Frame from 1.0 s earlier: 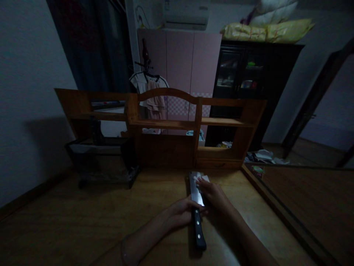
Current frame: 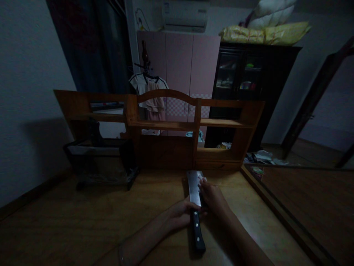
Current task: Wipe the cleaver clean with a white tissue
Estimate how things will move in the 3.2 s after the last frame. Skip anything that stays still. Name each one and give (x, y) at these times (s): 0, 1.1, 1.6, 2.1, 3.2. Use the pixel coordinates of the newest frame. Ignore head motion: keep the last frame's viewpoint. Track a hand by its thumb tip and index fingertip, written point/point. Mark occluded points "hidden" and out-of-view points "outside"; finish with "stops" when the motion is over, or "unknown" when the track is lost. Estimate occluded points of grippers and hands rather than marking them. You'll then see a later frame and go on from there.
right hand: (202, 187)/(197, 182) (214, 177)/(209, 178) (214, 174)/(207, 175) (209, 177)/(202, 176) unknown

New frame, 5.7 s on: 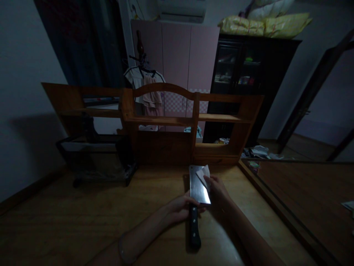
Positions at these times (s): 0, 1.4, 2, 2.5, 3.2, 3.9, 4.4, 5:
white tissue: (204, 174) hidden (204, 175) (209, 175) (201, 176) (197, 177) stops

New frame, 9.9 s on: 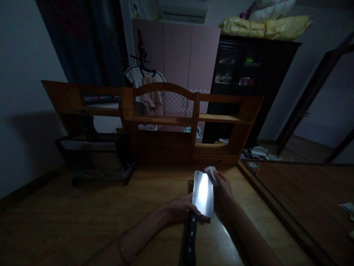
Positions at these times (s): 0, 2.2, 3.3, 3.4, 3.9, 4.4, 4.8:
white tissue: (211, 174) (211, 179) (211, 177) (211, 176) (210, 165) (196, 173) (201, 172)
right hand: (215, 172)/(211, 171) (212, 173)/(206, 176) (212, 175)/(209, 177) (213, 176)/(210, 177) (214, 170)/(211, 163) (201, 179)/(198, 170) (205, 176)/(203, 169)

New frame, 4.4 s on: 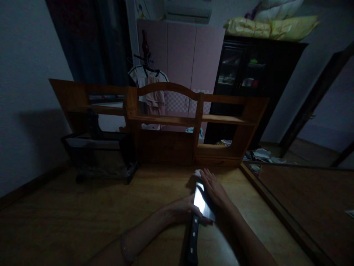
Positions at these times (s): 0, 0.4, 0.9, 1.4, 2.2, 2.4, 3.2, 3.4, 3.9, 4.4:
white tissue: (199, 174) (203, 173) (204, 174) (208, 173) (201, 176) (203, 174) (201, 176) stops
right hand: (203, 180)/(200, 171) (207, 177)/(205, 170) (211, 173)/(209, 174) (215, 173)/(213, 173) (203, 180)/(204, 174) (207, 177)/(205, 173) (199, 185)/(198, 173) (201, 181)/(196, 172) (202, 181)/(199, 171) (199, 183)/(198, 171)

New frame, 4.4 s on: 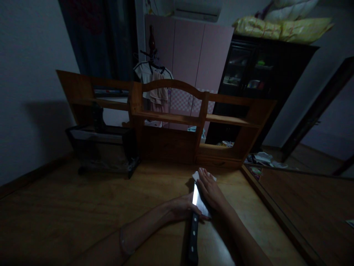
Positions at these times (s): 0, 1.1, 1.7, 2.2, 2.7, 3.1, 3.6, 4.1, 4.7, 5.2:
white tissue: (199, 177) (204, 177) (196, 183) (196, 179) (202, 181) (204, 180) (196, 181) (200, 178) (199, 185) (200, 183)
left hand: (203, 217)/(210, 194) (203, 217)/(210, 196) (203, 218)/(209, 206) (203, 218)/(209, 200) (203, 217)/(211, 203) (203, 218)/(211, 200) (203, 217)/(209, 205) (203, 218)/(210, 198) (203, 218)/(210, 207) (204, 218)/(209, 197)
right hand: (199, 182)/(198, 170) (202, 180)/(203, 168) (197, 185)/(195, 173) (197, 184)/(196, 172) (206, 183)/(202, 176) (205, 182)/(201, 173) (199, 185)/(195, 174) (200, 182)/(198, 171) (204, 179)/(200, 183) (198, 182)/(198, 169)

